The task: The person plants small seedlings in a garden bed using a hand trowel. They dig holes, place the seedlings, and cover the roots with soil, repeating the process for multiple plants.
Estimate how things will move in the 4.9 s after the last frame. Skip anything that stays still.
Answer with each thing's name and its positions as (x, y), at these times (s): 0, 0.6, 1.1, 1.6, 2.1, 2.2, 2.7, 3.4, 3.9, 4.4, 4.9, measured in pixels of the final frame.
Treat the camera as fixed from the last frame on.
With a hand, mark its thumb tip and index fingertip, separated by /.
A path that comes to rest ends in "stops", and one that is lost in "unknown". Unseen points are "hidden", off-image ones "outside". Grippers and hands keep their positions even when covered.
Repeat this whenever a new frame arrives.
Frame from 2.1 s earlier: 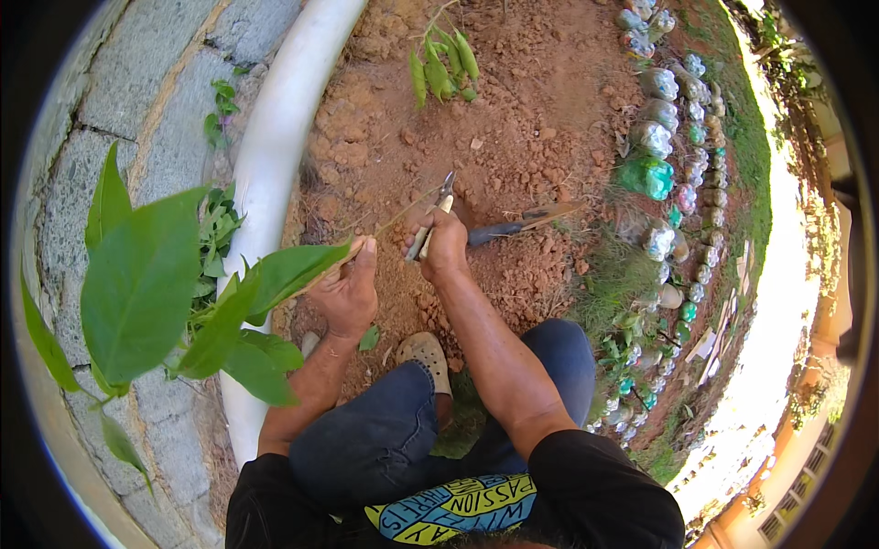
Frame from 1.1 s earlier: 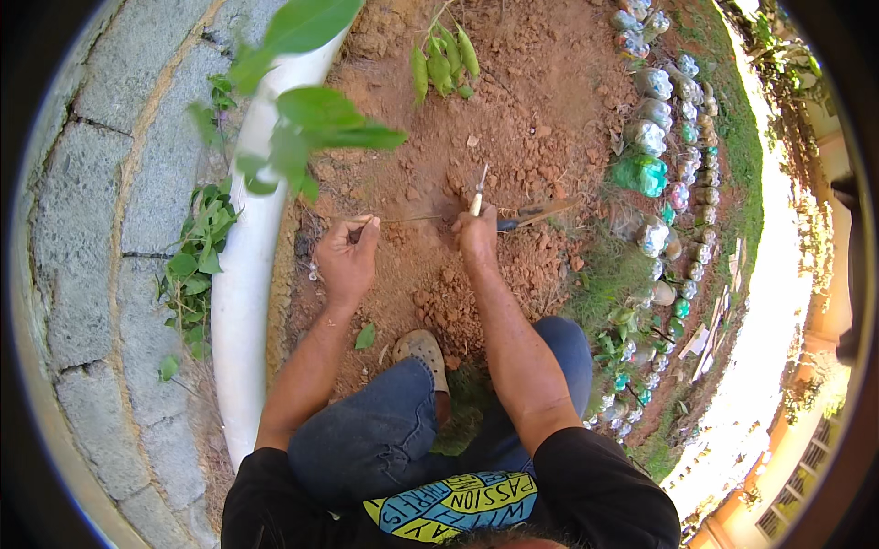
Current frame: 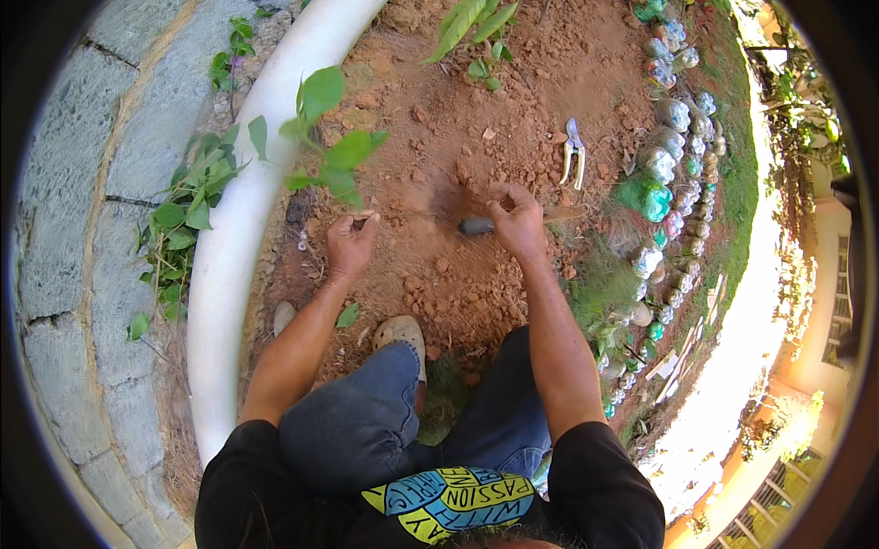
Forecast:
leafy green seedling: (330, 162) (516, 236) (500, 259) (440, 259) (398, 234) (401, 233) (407, 172) (422, 130) stops
dark-handled hand trowel: (529, 220) (529, 220) (529, 220) (529, 220) (529, 220) (529, 220) (529, 220) (525, 220) (546, 242) (574, 282) (502, 277)
left hand: (377, 218)/(374, 215) (440, 201)/(446, 191) (457, 202)/(469, 191) (438, 192)/(447, 167) (437, 215)/(448, 198) (440, 217)/(449, 200) (422, 186)/(423, 161) (427, 167)/(428, 156) (424, 162)/(417, 163) (436, 172)/(414, 166) (425, 167)/(422, 162)
right hand: (491, 203)/(494, 187) (481, 212)/(483, 194) (469, 197)/(464, 186) (462, 198)/(456, 190) (453, 200)/(451, 188) (451, 198)/(453, 187) (469, 189)/(472, 175) (484, 231)/(489, 219) (535, 265)/(532, 252) (580, 323)/(588, 290) (496, 307)/(511, 275)

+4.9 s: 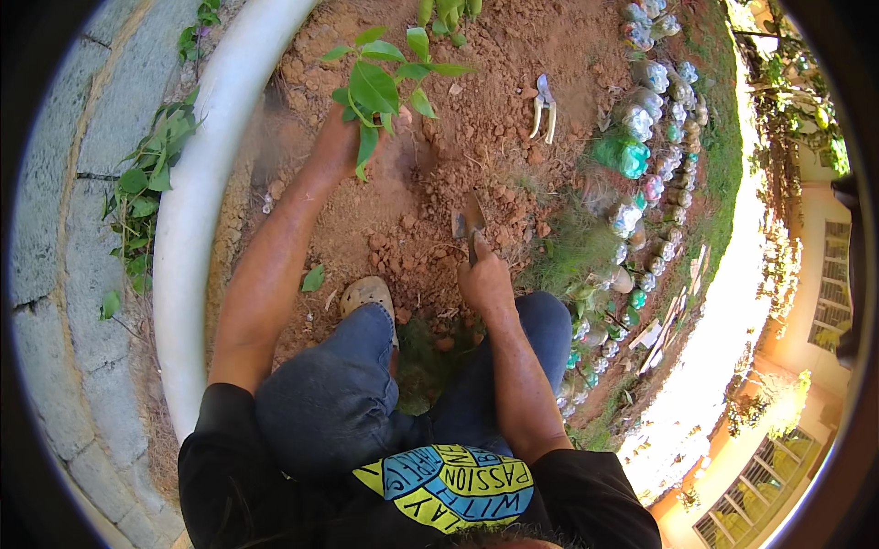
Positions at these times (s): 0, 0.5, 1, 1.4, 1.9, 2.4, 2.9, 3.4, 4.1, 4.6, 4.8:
leafy green seedling: (387, 82) (390, 83) (395, 90) (387, 76) (370, 77) (357, 84) (358, 82) (351, 87) (354, 84) (364, 80) (361, 82)
dark-handled hand trowel: (471, 233) (472, 220) (484, 155) (474, 141) (462, 139) (455, 122) (449, 115) (474, 155) (361, 242) (378, 210) (379, 212)
left hand: (386, 119)/(382, 114) (397, 124)/(387, 120) (410, 136)/(398, 127) (406, 129)/(396, 118) (397, 125)/(389, 115) (391, 123)/(379, 120) (388, 115)/(388, 117) (379, 122)/(384, 120) (382, 120)/(382, 122) (390, 121)/(392, 120) (391, 118)/(392, 117)
right hand: (466, 265)/(482, 232) (467, 262)/(482, 224) (508, 200)/(495, 159) (500, 180)/(480, 144) (496, 174)/(471, 142) (494, 155)/(467, 124) (487, 148)/(457, 120) (508, 196)/(495, 159) (367, 260)/(363, 255) (373, 221)/(370, 223) (382, 229)/(375, 227)

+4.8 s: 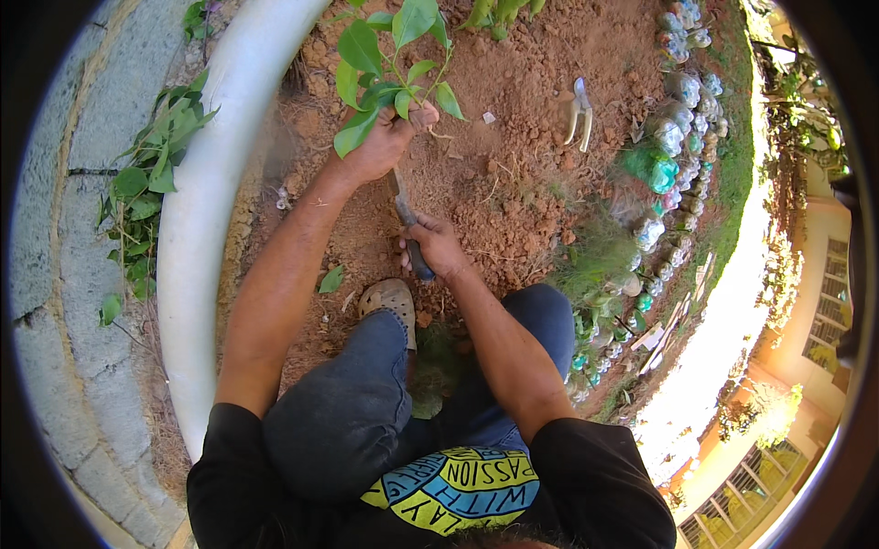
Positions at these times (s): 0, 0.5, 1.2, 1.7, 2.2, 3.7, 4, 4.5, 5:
leafy green seedling: (396, 71) (411, 79) (410, 98) (382, 100) (389, 104) (500, 207) (504, 198) (478, 195) (408, 177)
dark-handled hand trowel: (405, 213) (463, 253) (489, 214) (502, 269) (501, 250) (502, 169) (500, 156) (486, 154) (510, 189)
left hand: (429, 115)/(427, 113) (436, 116)/(431, 115) (423, 124)/(418, 126) (426, 126)/(423, 125) (427, 129)/(430, 125) (445, 159)/(448, 131) (445, 150)/(445, 127) (438, 144)/(433, 128) (403, 175)/(399, 153)
right hand: (406, 230)/(398, 227) (467, 266)/(476, 257) (493, 228)/(509, 227) (509, 278)/(530, 272) (508, 263)/(525, 253) (522, 202)/(521, 183) (516, 184)/(517, 173) (505, 191)/(505, 177) (531, 219)/(535, 206)

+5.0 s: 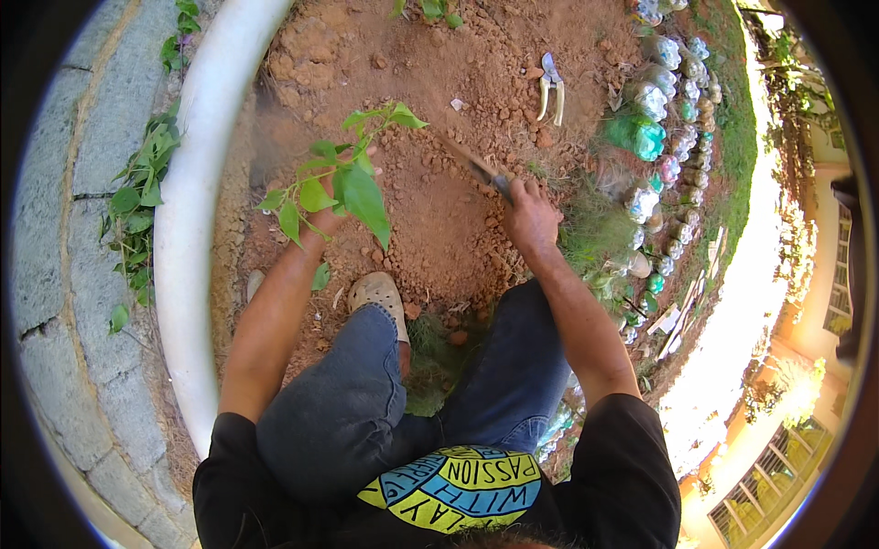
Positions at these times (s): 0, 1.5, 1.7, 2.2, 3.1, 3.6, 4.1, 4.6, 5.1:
dark-handled hand trowel: (489, 173) (468, 234) (497, 254) (508, 293) (530, 117) (562, 79) (542, 133) (535, 72) (503, 34)
left hand: (378, 171)/(374, 150) (360, 260)/(354, 219) (362, 257)/(356, 215) (370, 263)/(359, 222) (460, 231)/(457, 209) (501, 206)/(507, 188) (505, 194)/(505, 167) (488, 211)/(481, 181) (476, 225)/(461, 193)
right hand: (514, 202)/(516, 188) (481, 252)/(499, 245) (503, 268)/(521, 258) (511, 305)/(526, 294) (546, 119)/(557, 117) (593, 93)/(599, 95) (539, 162)/(554, 142) (525, 101)/(545, 80) (528, 65)/(519, 38)

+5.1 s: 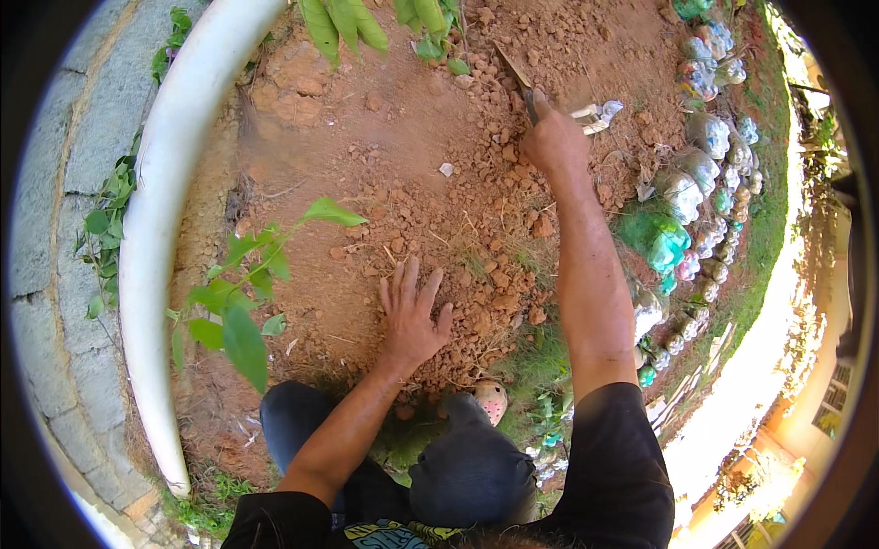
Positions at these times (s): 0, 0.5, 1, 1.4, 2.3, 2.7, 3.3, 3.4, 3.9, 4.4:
dark-handled hand trowel: (525, 86) (558, 91) (523, 179) (529, 142) (488, 284) (514, 269) (461, 244) (504, 250) (522, 267) (497, 287)
left hand: (446, 307)/(436, 270) (435, 308)/(423, 275) (423, 323)/(414, 289) (407, 342)/(396, 310) (388, 330)/(367, 291) (372, 321)/(352, 277) (418, 352)/(407, 312) (411, 346)/(403, 308) (474, 241)/(473, 202) (452, 255)/(440, 263)
right hand: (546, 130)/(543, 94) (581, 134)/(570, 93) (480, 213)/(526, 194) (489, 186)/(547, 164) (457, 325)/(497, 294) (500, 318)/(530, 278) (450, 304)/(490, 264) (477, 300)/(519, 261) (508, 308)/(538, 276) (514, 326)/(540, 293)

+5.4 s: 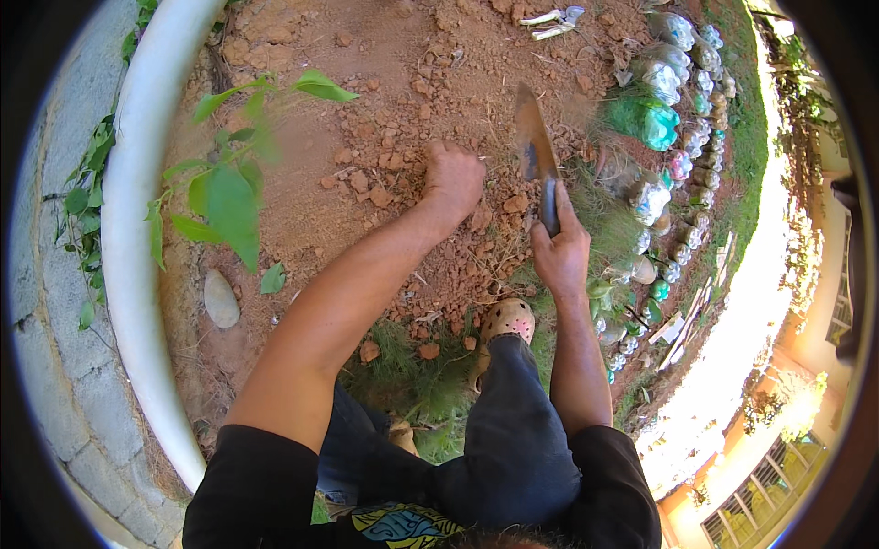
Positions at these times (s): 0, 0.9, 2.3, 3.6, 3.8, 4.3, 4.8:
dark-handled hand trowel: (544, 167) (521, 180) (455, 110) (429, 42) (453, 38) (465, 60) (449, 45)
left hand: (464, 175)/(447, 171) (417, 337)/(416, 334) (349, 234)/(315, 209) (337, 230)/(307, 206) stops
right hand: (540, 222)/(562, 183) (533, 227)/(539, 181) (493, 142)/(475, 105) (441, 4)/(449, 6) (456, 1)/(463, 2) (500, 16)/(508, 19) (481, 8)/(488, 12)

